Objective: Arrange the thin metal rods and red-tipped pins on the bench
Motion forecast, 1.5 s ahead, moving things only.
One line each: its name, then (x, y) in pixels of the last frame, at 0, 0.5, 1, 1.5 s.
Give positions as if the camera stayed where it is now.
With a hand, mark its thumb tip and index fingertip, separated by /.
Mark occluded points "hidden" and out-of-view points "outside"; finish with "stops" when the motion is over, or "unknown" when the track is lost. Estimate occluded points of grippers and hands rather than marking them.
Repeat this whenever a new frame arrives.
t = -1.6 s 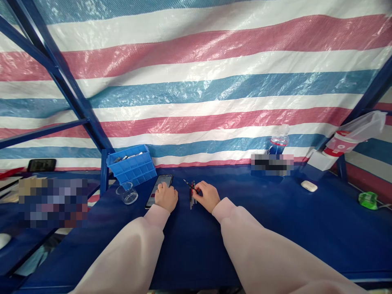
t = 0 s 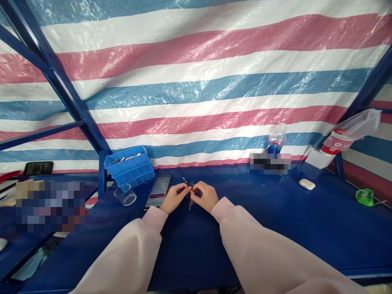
thin black rod with metal tip: (187, 185) (186, 191) (187, 192) (188, 195)
left hand: (191, 187)/(190, 194) (187, 190)/(182, 196) stops

